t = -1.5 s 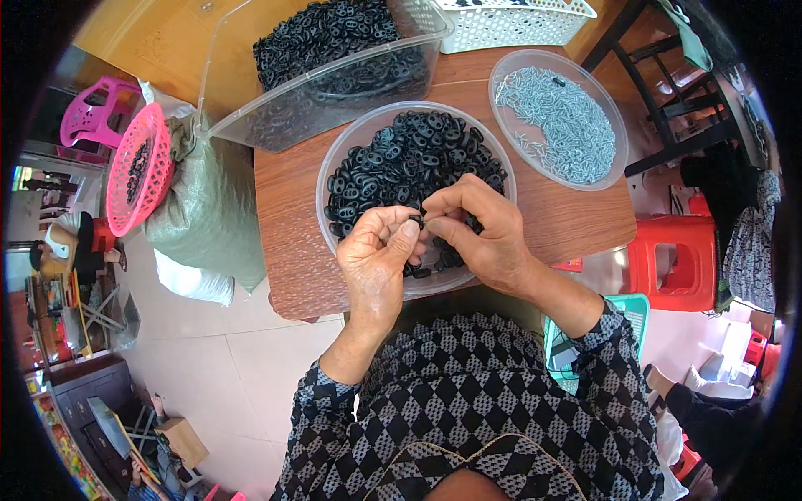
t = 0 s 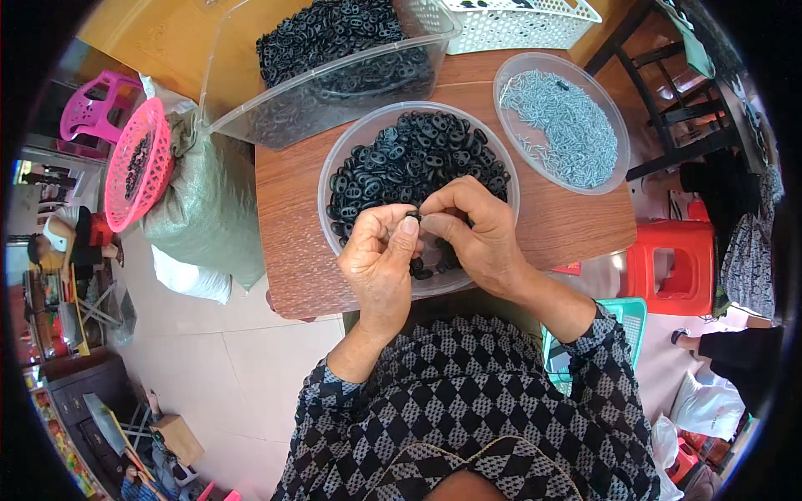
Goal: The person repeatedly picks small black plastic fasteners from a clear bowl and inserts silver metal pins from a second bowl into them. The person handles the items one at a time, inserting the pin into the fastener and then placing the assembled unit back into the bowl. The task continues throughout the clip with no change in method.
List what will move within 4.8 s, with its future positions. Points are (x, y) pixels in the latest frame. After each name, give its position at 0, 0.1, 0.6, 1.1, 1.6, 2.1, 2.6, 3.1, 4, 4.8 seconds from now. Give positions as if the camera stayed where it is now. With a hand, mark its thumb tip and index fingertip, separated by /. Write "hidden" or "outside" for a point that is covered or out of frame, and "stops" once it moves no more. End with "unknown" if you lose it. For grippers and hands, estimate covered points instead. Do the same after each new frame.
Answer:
right hand: (430, 224)/(432, 215) (429, 225)/(432, 217) (426, 224)/(431, 216) (428, 221)/(425, 211) (432, 210)/(428, 210) (427, 215)/(425, 220) (427, 214)/(428, 212) (425, 213)/(427, 215) (417, 206)/(423, 211) (418, 211)/(419, 209)

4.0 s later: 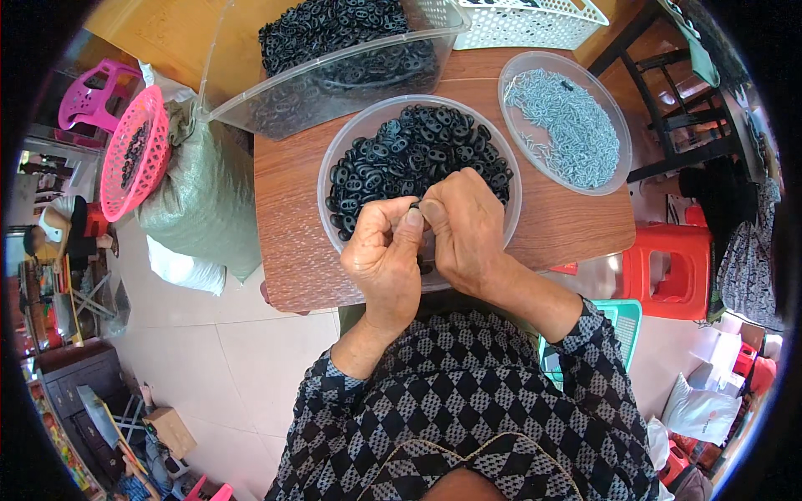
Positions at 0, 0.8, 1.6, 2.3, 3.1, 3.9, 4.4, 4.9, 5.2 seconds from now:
small black plastic fastener insert: (415, 205) (406, 202) (403, 200) (384, 185) (364, 197) (382, 200) (374, 192) (383, 202) (392, 206)
small silver metal pin: hidden (414, 202) (410, 201) (392, 188) (373, 198) (393, 200) (384, 192) (393, 199) (401, 201)
black oval plastic fastener shell: hidden hidden hidden hidden hidden (401, 229) (398, 217) (410, 191) (410, 188)
left hand: (417, 212)/(416, 209) (404, 204)/(406, 200) (400, 203)/(400, 197) (384, 189)/(387, 183) (361, 200)/(358, 186) (382, 205)/(374, 197) (370, 196)/(366, 190) (381, 205)/(376, 188) (391, 208)/(383, 190)
right hand: (425, 200)/(431, 205) (425, 205)/(425, 203) (421, 206)/(423, 205) (405, 193)/(410, 195) (420, 236)/(418, 233) (415, 235)/(424, 224) (407, 224)/(411, 212) (425, 190)/(416, 181) (425, 184)/(415, 180)

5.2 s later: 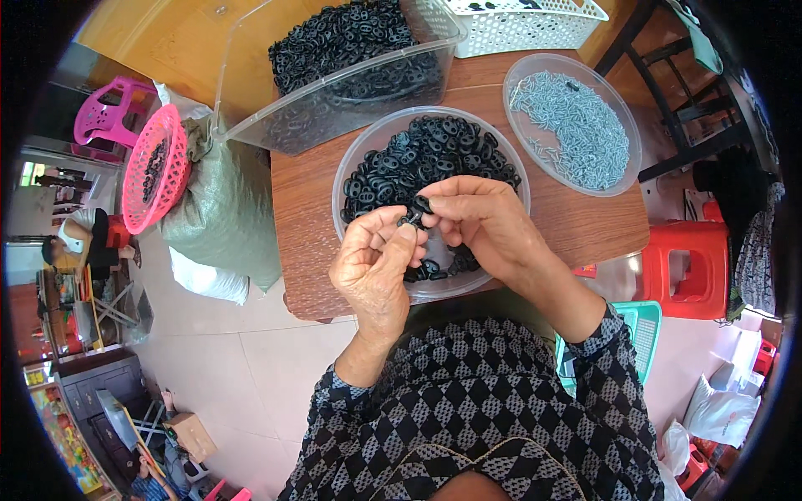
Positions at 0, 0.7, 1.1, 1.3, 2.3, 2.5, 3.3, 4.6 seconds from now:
small black plastic fastener insert: (407, 222) (410, 220) (410, 219) (411, 218) (416, 221) (412, 221) (422, 226) (420, 233)
black oval plastic fastener shell: (424, 204) (419, 205) (418, 207) (418, 207) (421, 217) (417, 216) (426, 218) (423, 223)
left hand: (406, 224)/(398, 207) (408, 222)/(398, 205) (410, 223)/(399, 204) (411, 224)/(400, 204) (417, 225)/(413, 202) (410, 223)/(409, 202) (419, 224)/(416, 199) (425, 239)/(411, 204)
right hand: (438, 200)/(428, 196) (431, 206)/(425, 198) (431, 210)/(423, 200) (432, 212)/(424, 200) (434, 224)/(431, 209) (429, 236)/(427, 212) (437, 237)/(438, 209) (434, 245)/(432, 214)

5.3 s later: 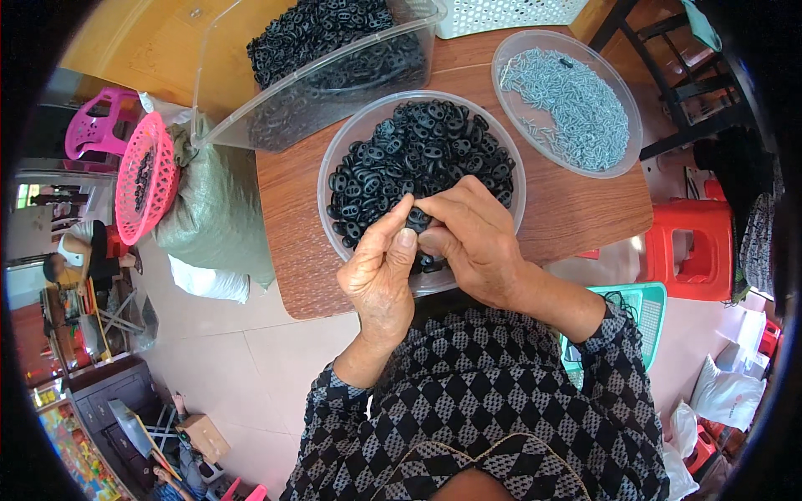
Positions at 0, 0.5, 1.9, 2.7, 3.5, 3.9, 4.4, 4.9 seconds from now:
left hand: (415, 234)/(403, 202) (414, 232)/(402, 204) (417, 245)/(405, 221) (414, 238)/(408, 219) (369, 223)/(360, 203) (415, 226)/(417, 214) (426, 221)/(430, 206) (441, 226)/(441, 210)
right hand: (428, 237)/(426, 205) (428, 239)/(427, 205) (427, 252)/(432, 217) (430, 245)/(431, 218) outside (525, 65)/(523, 54) (542, 125)/(538, 115) (462, 225)/(462, 220)

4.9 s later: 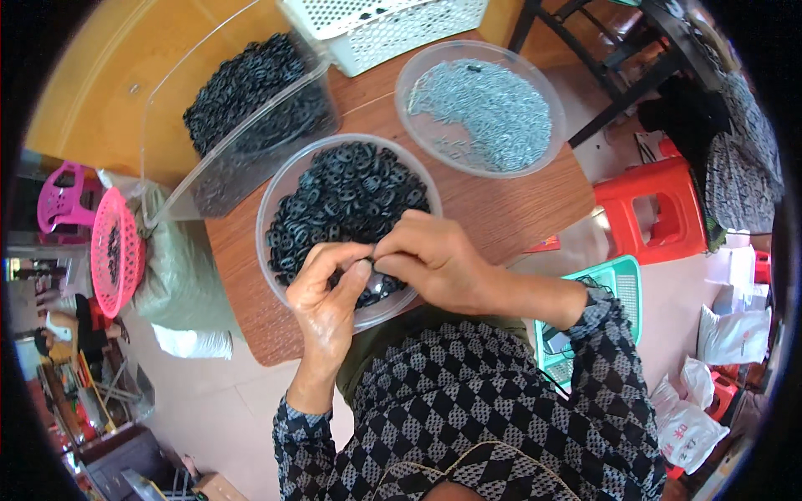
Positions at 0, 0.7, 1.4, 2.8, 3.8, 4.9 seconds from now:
small black plastic fastener insert: (368, 261) (367, 263) (369, 265) (363, 259) (328, 246) (304, 258)
small silver metal pin: hidden hidden hidden (369, 255) (331, 245) (311, 253)
left hand: (368, 265)/(365, 250) (366, 263)/(362, 255) (367, 266)/(365, 258) (362, 263)/(358, 247) (328, 249)/(327, 239) (304, 258)/(299, 245)
right hand: (385, 260)/(385, 256) (436, 123)/(436, 120) (435, 128)/(436, 121) (377, 259)/(375, 249) (338, 242)/(337, 235) (357, 254)/(356, 246)

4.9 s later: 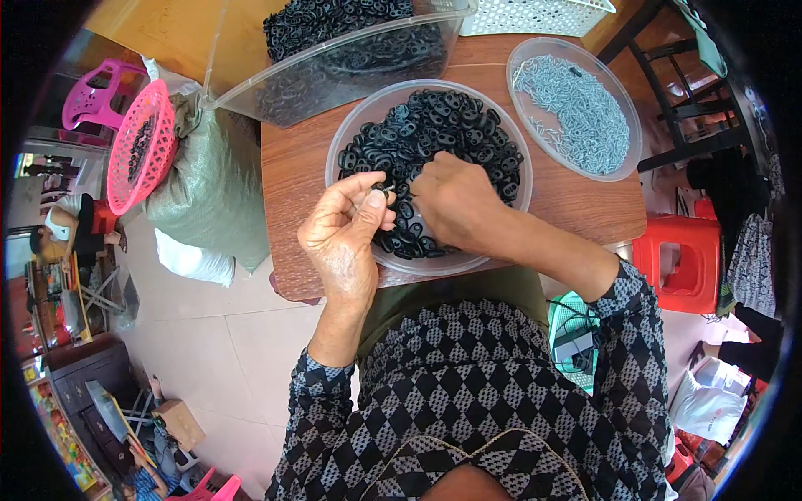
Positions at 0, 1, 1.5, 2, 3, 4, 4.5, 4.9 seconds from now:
small black plastic fastener insert: (380, 190) (413, 195) (412, 193) (412, 195) (425, 192) (449, 197) hidden hidden
small silver metal pin: (390, 188) (421, 192) (419, 190) hidden hidden hidden hidden hidden
black oval plastic fastener shell: hidden (429, 181) (426, 181) (421, 184) (431, 188) (456, 188) (455, 188) (456, 194)
left hand: (381, 190)/(378, 175) (412, 196)/(408, 183) (411, 197)/(404, 182) (408, 199)/(404, 185) (424, 194)/(415, 168) (443, 199)/(443, 171) (448, 196)/(447, 168) (448, 199)/(449, 174)
right hand: (425, 206)/(426, 198) (439, 173)/(432, 179) (436, 177)/(428, 177) (435, 185)/(427, 175) (447, 196)/(444, 185) (461, 211)/(471, 182) (456, 213)/(469, 183) (455, 217)/(470, 189)

